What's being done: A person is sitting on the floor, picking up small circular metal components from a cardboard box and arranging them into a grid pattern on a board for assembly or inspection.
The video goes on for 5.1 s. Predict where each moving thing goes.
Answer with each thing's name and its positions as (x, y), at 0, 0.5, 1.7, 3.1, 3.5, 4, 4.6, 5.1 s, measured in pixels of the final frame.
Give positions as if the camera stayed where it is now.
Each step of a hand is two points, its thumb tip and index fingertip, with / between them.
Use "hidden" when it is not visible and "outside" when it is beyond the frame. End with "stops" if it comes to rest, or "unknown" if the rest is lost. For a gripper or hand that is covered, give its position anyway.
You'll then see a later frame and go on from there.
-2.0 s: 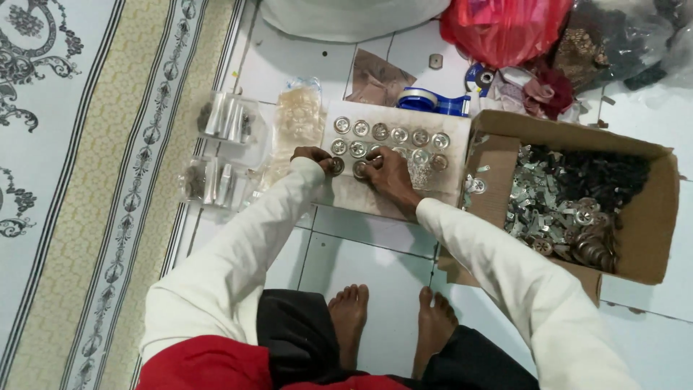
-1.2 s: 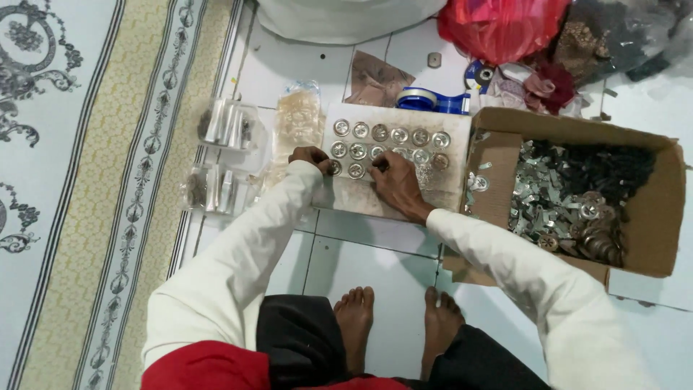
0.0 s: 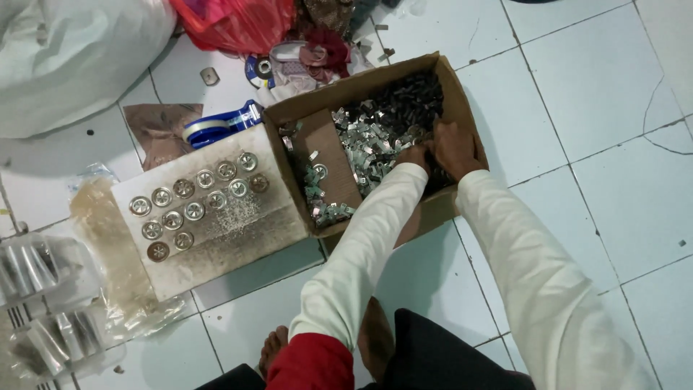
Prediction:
round silver metal disc: hidden hidden (294, 195) (222, 220) stops
round silver metal disc: hidden hidden (339, 146) hidden (241, 205) stops
round silver metal disc: hidden hidden hidden hidden hidden hidden (430, 157) (348, 178)
left hand: (427, 163)/(427, 155) (419, 162)/(420, 156) (297, 189)/(300, 183) (280, 193)/(278, 186) (403, 161)/(402, 158) (424, 153)/(427, 136) (425, 150)/(424, 145) (338, 168)/(339, 177)
right hand: (429, 138)/(440, 145) (439, 116)/(444, 133) (339, 150)/(339, 141) (367, 128)/(365, 122) (446, 140)/(441, 133) (452, 135)/(458, 141) (471, 127)/(477, 138) (386, 128)/(387, 117)

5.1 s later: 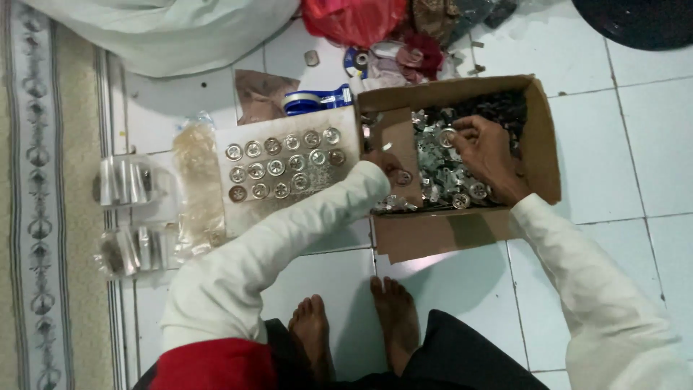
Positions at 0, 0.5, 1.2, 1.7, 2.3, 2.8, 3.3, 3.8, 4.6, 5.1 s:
round silver metal disc: (402, 177) (313, 179) (315, 175) (315, 165) stops
round silver metal disc: (447, 136) (333, 174) (333, 164) stops
round silver metal disc: hidden hidden hidden hidden hidden (472, 178) (455, 166) (269, 190) (269, 192) (251, 197)
round silver metal disc: hidden hidden hidden hidden hidden (512, 152) (472, 116) (305, 182) (263, 193) (247, 206)
left hand: (395, 165)/(393, 174) (315, 178)/(316, 172) (317, 167)/(318, 163) (439, 166)/(442, 162) (462, 195)/(464, 187) (466, 197)/(471, 188) (455, 170)/(457, 162) (277, 189)/(272, 182) (281, 192)/(278, 185) (274, 189)/(271, 201)
right hand: (453, 135)/(456, 126) (336, 172)/(332, 164) (360, 141)/(360, 131) (507, 147)/(508, 145) (505, 150)/(510, 156) (520, 141)/(527, 156) (474, 111)/(479, 107) (329, 177)/(328, 166) (293, 186)/(291, 173) (293, 211)/(295, 211)

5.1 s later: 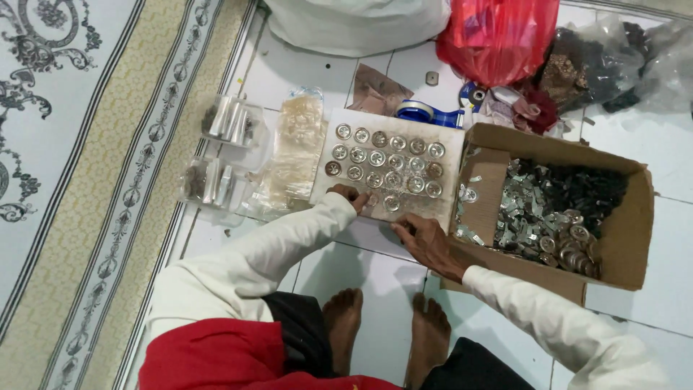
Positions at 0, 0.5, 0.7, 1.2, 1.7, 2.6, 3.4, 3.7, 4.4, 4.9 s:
round silver metal disc: (369, 200) (380, 211) stops
small clear plastic bag: hidden hidden hidden hidden (308, 134) (308, 171) (309, 178) (307, 169) (308, 166) (315, 127)
left hand: (371, 199)/(360, 208) (340, 164)/(335, 180) (313, 182)/(303, 172) (302, 202)/(309, 187) (303, 130)/(299, 128) (301, 178)/(297, 169) (301, 183)/(303, 182) (302, 176)/(300, 171) (311, 168)/(305, 165) (325, 116)/(314, 110)
right hand: (395, 227)/(395, 228) (400, 213)/(400, 213) (399, 205)/(399, 207) (400, 204)/(401, 208) (406, 201)/(407, 201) (411, 212)/(411, 208) (417, 212)/(415, 208) (418, 214)/(417, 210) (417, 218)/(416, 213) (385, 181)/(387, 172)

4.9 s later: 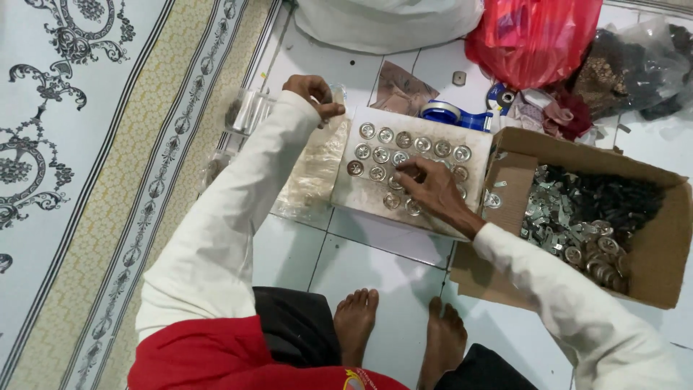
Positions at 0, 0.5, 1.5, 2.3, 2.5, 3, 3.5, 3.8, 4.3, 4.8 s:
small clear plastic bag: (328, 121) (372, 108) (364, 144) (376, 160) (382, 160) (383, 153) (370, 150) stops
round silver metal disc: (462, 153) (462, 153) (462, 153) (462, 153) (462, 153) (458, 156) (455, 159) (454, 161) (438, 156) (443, 145)
left hand: (339, 112)/(329, 105) (364, 101)/(374, 93) (358, 138)/(362, 140) (371, 153)/(366, 152) (374, 150)/(370, 151) (366, 155)/(361, 155) (348, 143)/(349, 150) (351, 142)/(351, 148) stops
right hand: (394, 178)/(397, 169) (369, 115)/(372, 96) (372, 131)/(361, 142) (382, 173)/(361, 150) (389, 178)/(368, 150) (449, 152)/(448, 139) (453, 167)/(453, 153) (452, 167)/(457, 152) (430, 166)/(433, 150) (443, 143)/(446, 135)

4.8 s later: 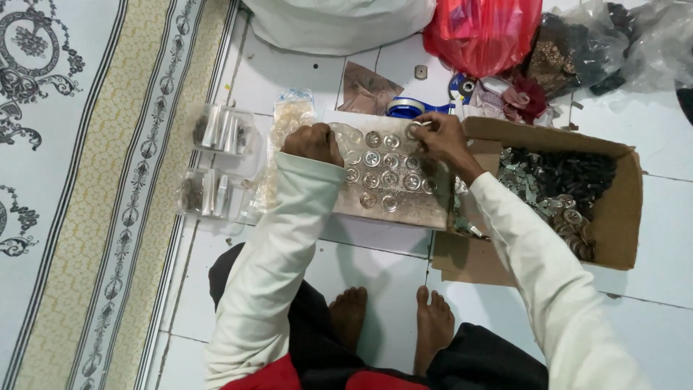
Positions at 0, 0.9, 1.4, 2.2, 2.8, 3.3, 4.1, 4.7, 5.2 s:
round silver metal disc: (415, 130) (359, 134) hidden hidden hidden hidden hidden hidden hidden
round silver metal disc: (414, 132) (358, 137) hidden hidden hidden hidden hidden hidden hidden
round silver metal disc: (392, 141) (392, 141) (392, 141) (392, 141) (389, 141) (404, 124) (389, 104) hidden hidden
round silver metal disc: (374, 139) (374, 139) (374, 139) (374, 139) (374, 139) (374, 139) (389, 107) hidden hidden
left hand: (328, 137)/(327, 139) (347, 132)/(345, 140) (336, 129)/(336, 137) (320, 132)/(322, 131) (320, 129)/(319, 134) (321, 130)/(323, 136) (328, 131)/(325, 135) (326, 129)/(328, 136) (308, 127)/(308, 135)
right hand: (414, 128)/(417, 121) (358, 141)/(366, 132) (375, 132)/(376, 117) (367, 153)/(366, 146) (384, 146)/(393, 128) (395, 129)/(401, 119) (386, 104)/(393, 96) (354, 124)/(360, 105) (361, 136)/(362, 119)

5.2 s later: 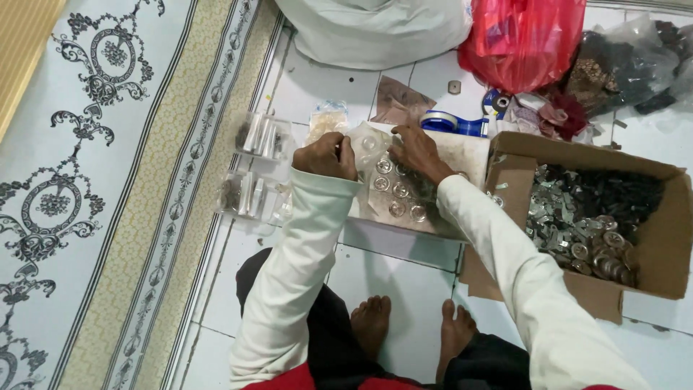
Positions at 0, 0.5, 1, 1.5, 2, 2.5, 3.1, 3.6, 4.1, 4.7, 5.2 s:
round silver metal disc: (393, 145) (397, 135) (398, 128) (382, 139) (396, 128) hidden hidden hidden hidden hidden hidden
round silver metal disc: (368, 143) (368, 143) (368, 143) (377, 142) (381, 131) hidden hidden hidden hidden hidden hidden
bronze-tinted round metal disc: (463, 181) (463, 181) (463, 181) (463, 181) (463, 181) (463, 181) (462, 175) (446, 172) (445, 170) (445, 155) (373, 137)
round silver metal disc: (443, 175) (443, 175) (443, 175) (443, 175) (443, 175) (443, 175) (443, 175) (443, 175) (443, 171) (446, 156) (377, 137)
right hand: (392, 148)/(393, 132) (396, 142)/(398, 133) (387, 136)/(394, 126) (376, 145)/(378, 138) (403, 128)/(407, 103) (426, 113)/(428, 105) (463, 182)/(462, 170) (445, 178)/(439, 165) (439, 180)/(445, 161) (440, 156)/(444, 147) (368, 141)/(375, 124)

